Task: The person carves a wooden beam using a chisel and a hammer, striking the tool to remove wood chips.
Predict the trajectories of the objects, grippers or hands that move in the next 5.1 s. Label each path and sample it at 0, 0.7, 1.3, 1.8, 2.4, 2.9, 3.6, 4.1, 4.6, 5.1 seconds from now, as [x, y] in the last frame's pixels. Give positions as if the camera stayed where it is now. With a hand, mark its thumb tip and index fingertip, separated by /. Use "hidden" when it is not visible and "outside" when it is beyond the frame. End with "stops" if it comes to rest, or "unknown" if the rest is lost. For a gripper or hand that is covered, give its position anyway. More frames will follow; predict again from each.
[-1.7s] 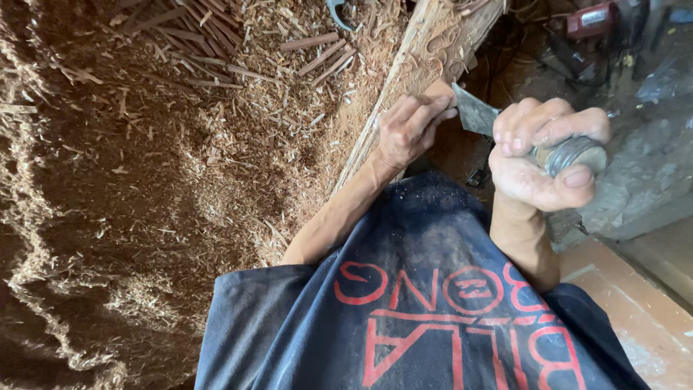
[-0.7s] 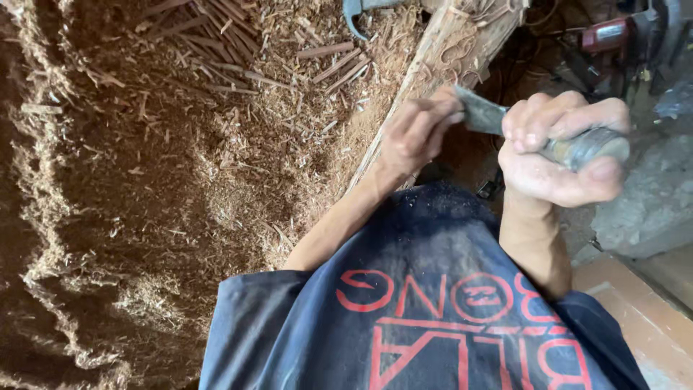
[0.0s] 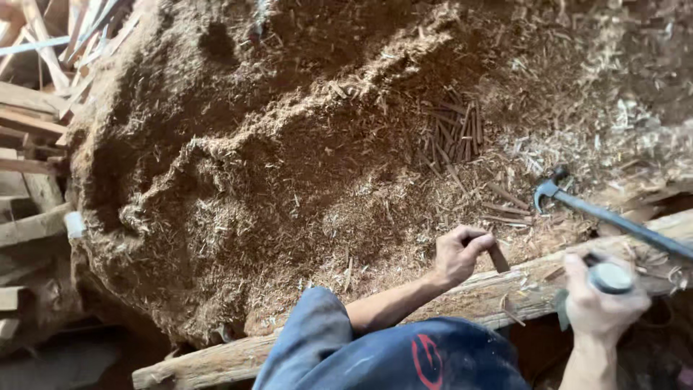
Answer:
wide-blade chisel: [590, 290] outside [684, 374] [676, 367] outside [662, 346] outside outside [583, 266] [564, 236]
small reddish wood piece: [497, 256] [595, 285] [596, 285] [595, 283] [609, 285] [590, 279] [598, 294] [562, 275] [525, 251] [499, 245]
left hand: [489, 239]/[488, 237] [599, 298]/[604, 287] [598, 303]/[599, 295] [601, 307]/[603, 294] [607, 309]/[613, 300] [592, 297]/[601, 293] [600, 318]/[607, 290] [559, 293]/[568, 280] [535, 264]/[530, 270] [500, 236]/[500, 236]
right hand: [572, 258]/[575, 257] outside outside outside outside outside/[678, 366] outside outside [549, 252]/[557, 241] [532, 217]/[537, 214]

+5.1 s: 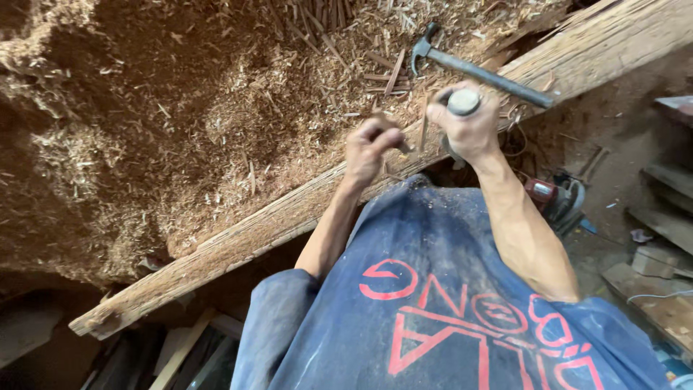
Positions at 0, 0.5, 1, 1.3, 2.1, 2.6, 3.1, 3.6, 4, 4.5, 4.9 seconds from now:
wide-blade chisel: [460, 117] [483, 126] [522, 157] [531, 173] [544, 195] [538, 192] [524, 160] [536, 169] [519, 168] [542, 183] [582, 202]
small reddish wood piece: [398, 141] [384, 129] [433, 129] [438, 139] [454, 151] [463, 147] [464, 124] [468, 123] [451, 137] [431, 152] [444, 135]
thin wooden peg: [423, 132] [393, 69] stops
left hand: [399, 131]/[399, 131] [397, 128]/[394, 113] [439, 143]/[438, 131] [442, 148]/[442, 139] [459, 162]/[461, 156] [469, 163]/[470, 156] [468, 140]/[477, 134] [467, 145]/[473, 143] [463, 150]/[461, 140] [445, 172]/[444, 158] [453, 132]/[450, 137]
right hand: [429, 103]/[433, 98] [483, 93]/[478, 101] [567, 165]/[537, 161] [570, 188]/[541, 178] [574, 218]/[550, 202] [565, 228]/[542, 210] [565, 202]/[540, 181] [573, 215]/[547, 194] [543, 197]/[519, 180] [614, 211]/[565, 198] [591, 205]/[614, 175]

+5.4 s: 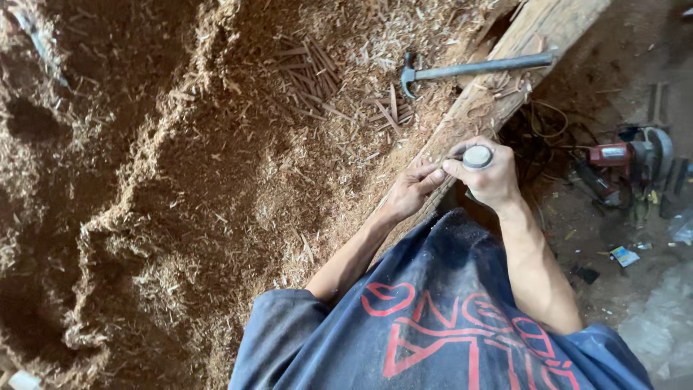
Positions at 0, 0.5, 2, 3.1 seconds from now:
wide-blade chisel: [474, 165] [465, 132] [481, 145] [476, 138]
small reddish wood piece: [433, 165] hidden [453, 156] [452, 158]
left hand: [442, 174]/[450, 167] [371, 142]/[374, 132] [455, 175]/[451, 169] [456, 176]/[453, 167]
right hand: [448, 162]/[454, 154] [438, 116]/[448, 108] [477, 153]/[477, 162] [487, 143]/[480, 151]

